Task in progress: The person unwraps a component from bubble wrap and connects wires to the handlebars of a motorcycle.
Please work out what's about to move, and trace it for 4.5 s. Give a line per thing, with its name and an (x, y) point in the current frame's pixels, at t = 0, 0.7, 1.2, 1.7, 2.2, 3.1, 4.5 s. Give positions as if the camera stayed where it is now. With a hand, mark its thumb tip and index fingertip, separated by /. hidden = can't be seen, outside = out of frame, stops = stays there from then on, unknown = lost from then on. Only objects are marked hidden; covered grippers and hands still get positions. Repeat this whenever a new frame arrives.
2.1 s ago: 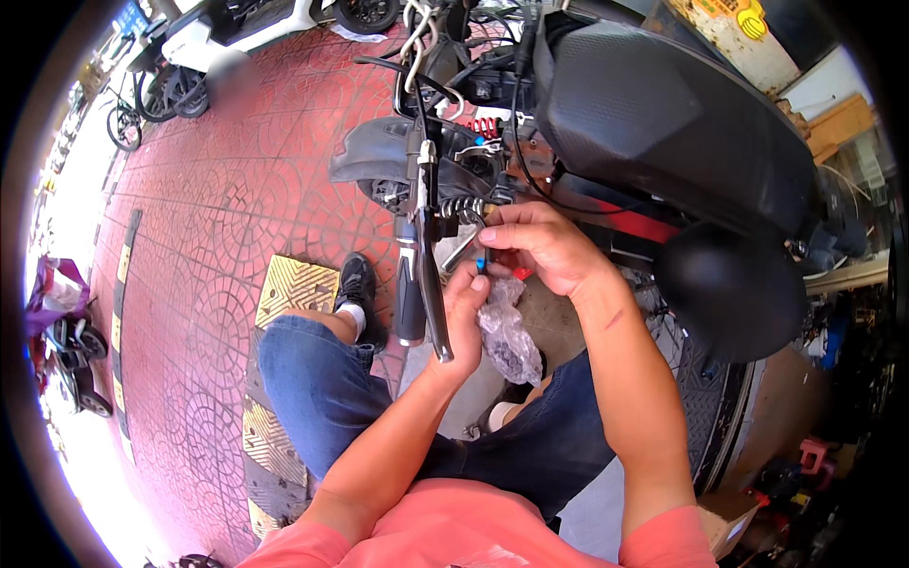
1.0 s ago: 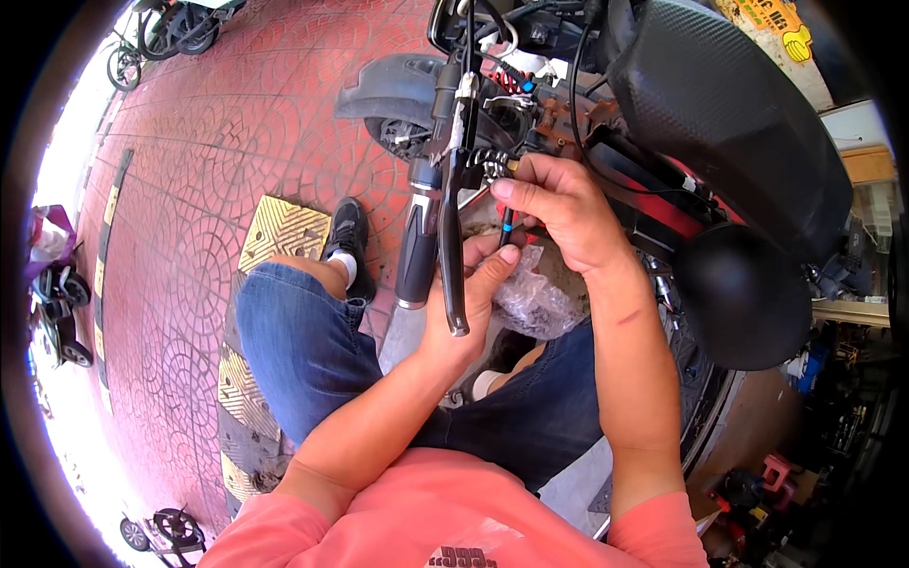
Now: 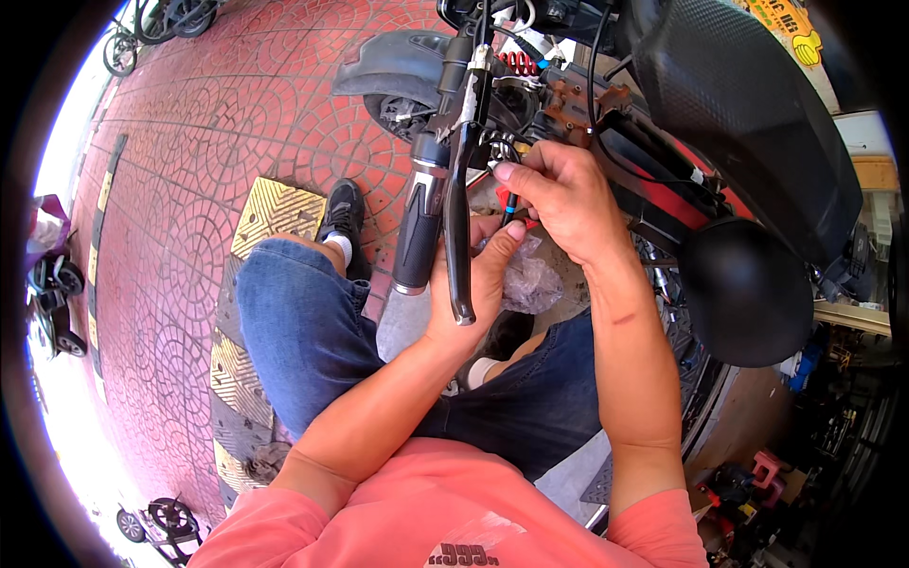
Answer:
bubble-wrapped component with blue-tipped cable: (528, 281) (536, 285) (554, 287) (556, 301) (551, 278) (515, 216) (542, 225)
left hand: (516, 226)/(518, 228) (511, 218)/(520, 225) (508, 207)/(537, 213) (553, 300)/(573, 287) (536, 290)/(556, 282) (546, 305)/(540, 287) (559, 325)/(556, 308)
right hand: (500, 171)/(518, 188) (502, 174)/(512, 188) (562, 313)/(581, 255) (567, 340)/(607, 288) (595, 324)/(600, 321) (565, 280)/(560, 281) (603, 305)/(603, 296)

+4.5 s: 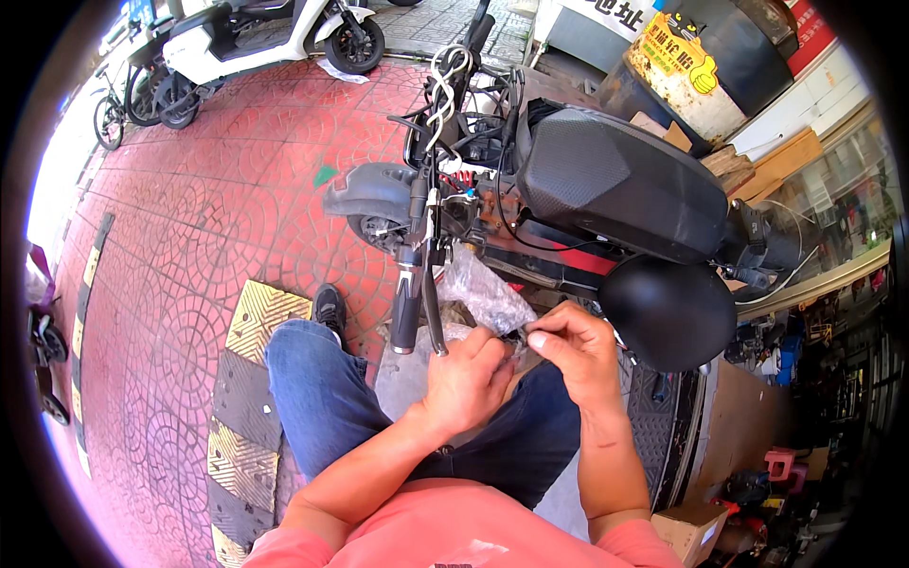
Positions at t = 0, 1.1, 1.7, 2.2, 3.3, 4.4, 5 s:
bubble-wrapped component with blue-tipped cable: (486, 294) (409, 281) (459, 216) (454, 203) (462, 204) (455, 210) (456, 210)
black scooter handlebar: (430, 163) (430, 163) (454, 120) (446, 119) (450, 101) (452, 101) (454, 93)
left hand: (513, 364)/(507, 350) (432, 180)/(442, 186) (454, 119)/(461, 116) (439, 122)/(450, 110) (445, 126)/(451, 113) (437, 123)/(442, 116) (442, 115)/(441, 113)
right hand: (535, 336)/(534, 330) (511, 62)/(519, 53) (502, 100)/(481, 91) (491, 104)/(466, 94) (493, 105)/(482, 96) stops

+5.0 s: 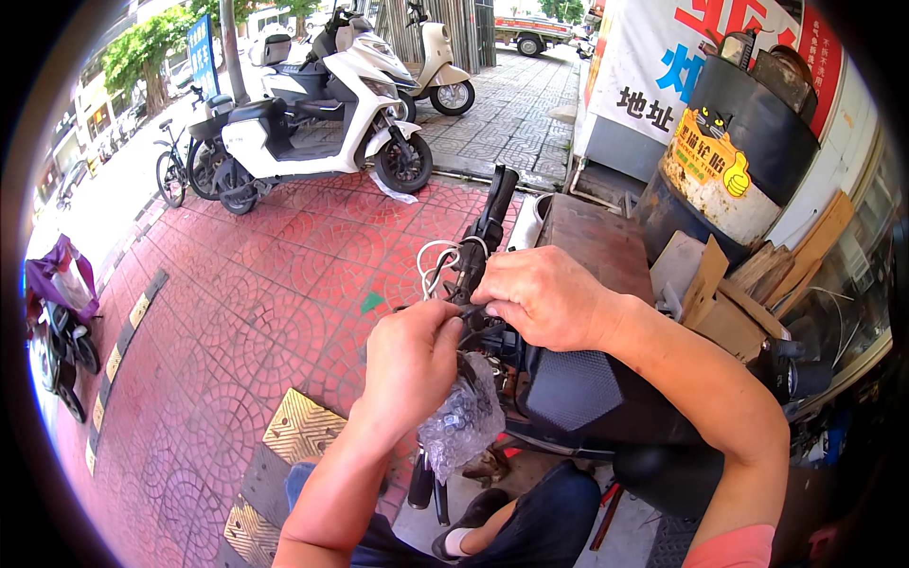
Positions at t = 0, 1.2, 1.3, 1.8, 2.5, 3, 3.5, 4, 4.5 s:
bubble-wrapped component with blue-tipped cable: (463, 417) (486, 437) (498, 423) (510, 426) (536, 438) (528, 440) (527, 442) (522, 445) (516, 449)
black scooter handlebar: (469, 291) (447, 342) (447, 342) (447, 342) (438, 367) (440, 357) stops
left hand: (454, 324)/(454, 318) (484, 407)/(514, 369) (479, 408)/(510, 374) (412, 422)/(425, 425) (450, 455)/(449, 427) (451, 456)/(455, 443) (451, 456)/(453, 441) (451, 455)/(450, 432) (453, 455)/(445, 427)
right hand: (498, 309)/(487, 301) (457, 466)/(506, 409) (472, 444)/(512, 399) (552, 440)/(528, 400) (575, 441)/(548, 407) (568, 449)/(545, 414) (567, 451)/(548, 416) (566, 468)/(543, 421) (505, 465)/(524, 421)

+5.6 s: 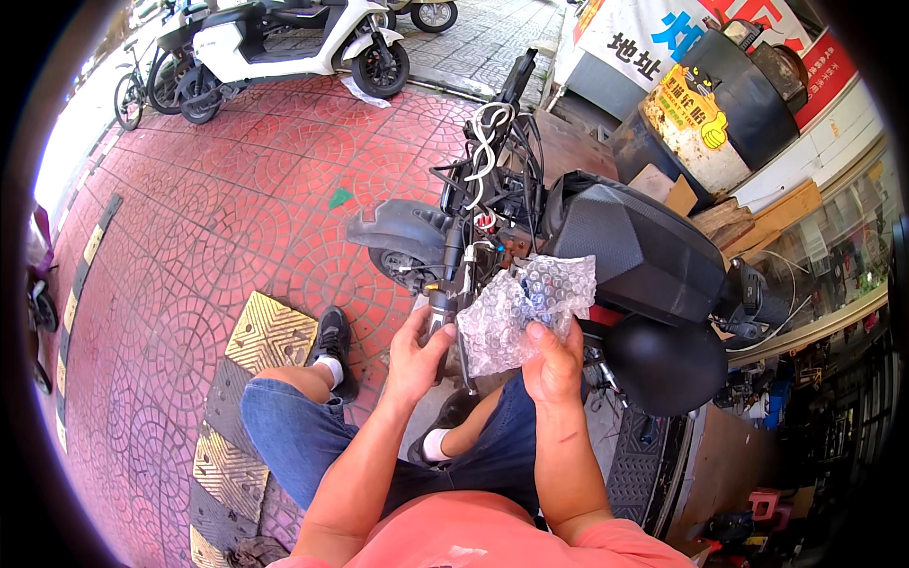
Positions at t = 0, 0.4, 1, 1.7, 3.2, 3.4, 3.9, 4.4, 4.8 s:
left hand: (450, 329)/(440, 308) (449, 330)/(440, 308) (447, 327)/(440, 332) (420, 315)/(448, 334) (411, 316)/(435, 324) (415, 319)/(435, 325) stops
right hand: (534, 327)/(538, 283) (536, 326)/(536, 285) (537, 326)/(537, 285) (542, 325)/(539, 284) (556, 323)/(543, 288) stops

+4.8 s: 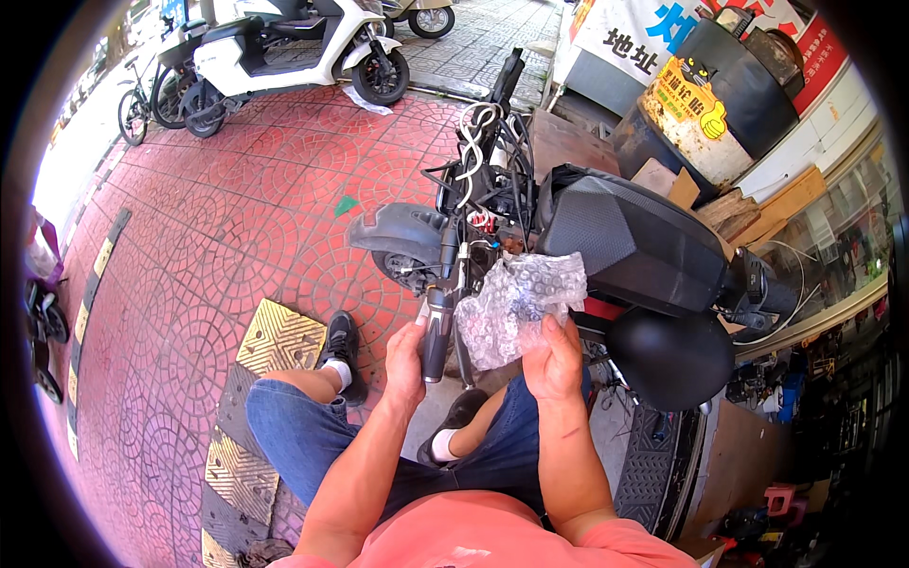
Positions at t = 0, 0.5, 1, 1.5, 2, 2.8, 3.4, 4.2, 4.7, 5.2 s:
long bubble-wrapped part: hidden (316, 293) hidden hidden hidden hidden hidden (429, 264) stops
bunch of black cables: hidden (523, 163) (524, 165) (533, 166) (524, 165) (547, 163) (534, 154) (547, 171) stops
black scooter handlebar: (456, 207) (454, 207) (468, 206) (475, 182) (478, 176) (475, 173) (469, 204) stops
left hand: (420, 319)/(434, 326) (375, 205)/(387, 210) (476, 113)/(498, 138) (473, 102)/(506, 136) (474, 105)/(504, 135) (468, 112)/(501, 144) (383, 132)/(392, 149) (516, 321)/(521, 275) (513, 322)/(530, 273) (515, 328)/(535, 275)
right hand: (550, 319)/(538, 281) (607, 219)/(595, 215) (517, 158)/(516, 169) (529, 158)/(537, 176) (518, 164)/(536, 183) (538, 175)/(562, 191) (526, 133)/(525, 155) (546, 119)/(542, 140) stops

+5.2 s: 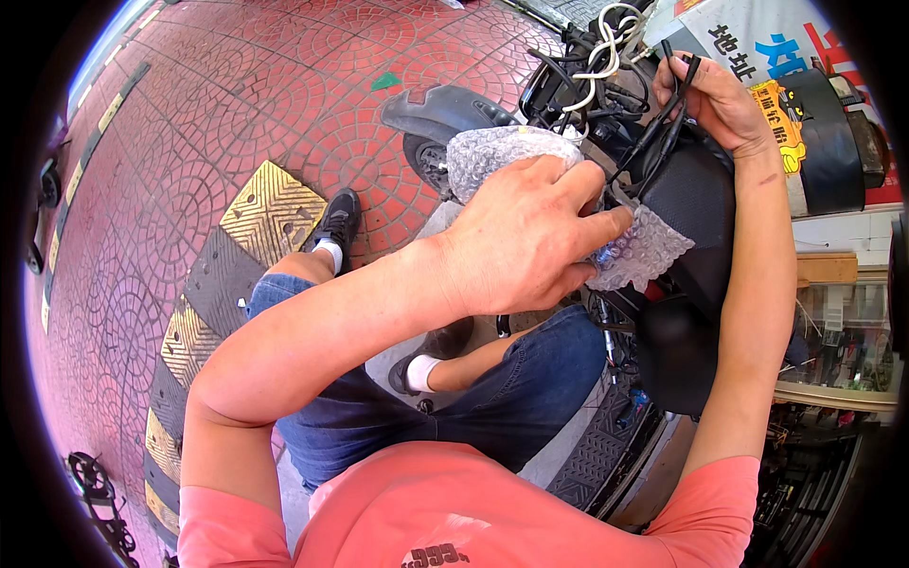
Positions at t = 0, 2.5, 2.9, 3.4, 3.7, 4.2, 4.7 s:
long bubble-wrapped part: (504, 152) outside (695, 16) (671, 29) (677, 44) (680, 70) (666, 49)
bunch of black cables: (668, 111) (714, 111) (719, 105) (718, 98) (718, 105) (709, 107) (716, 117)
right hand: (681, 60)/(671, 83) (710, 55)/(680, 36) (722, 37)/(699, 35) (733, 34)/(713, 32) (720, 40)/(707, 40) (698, 44)/(690, 47) (702, 55)/(698, 42)

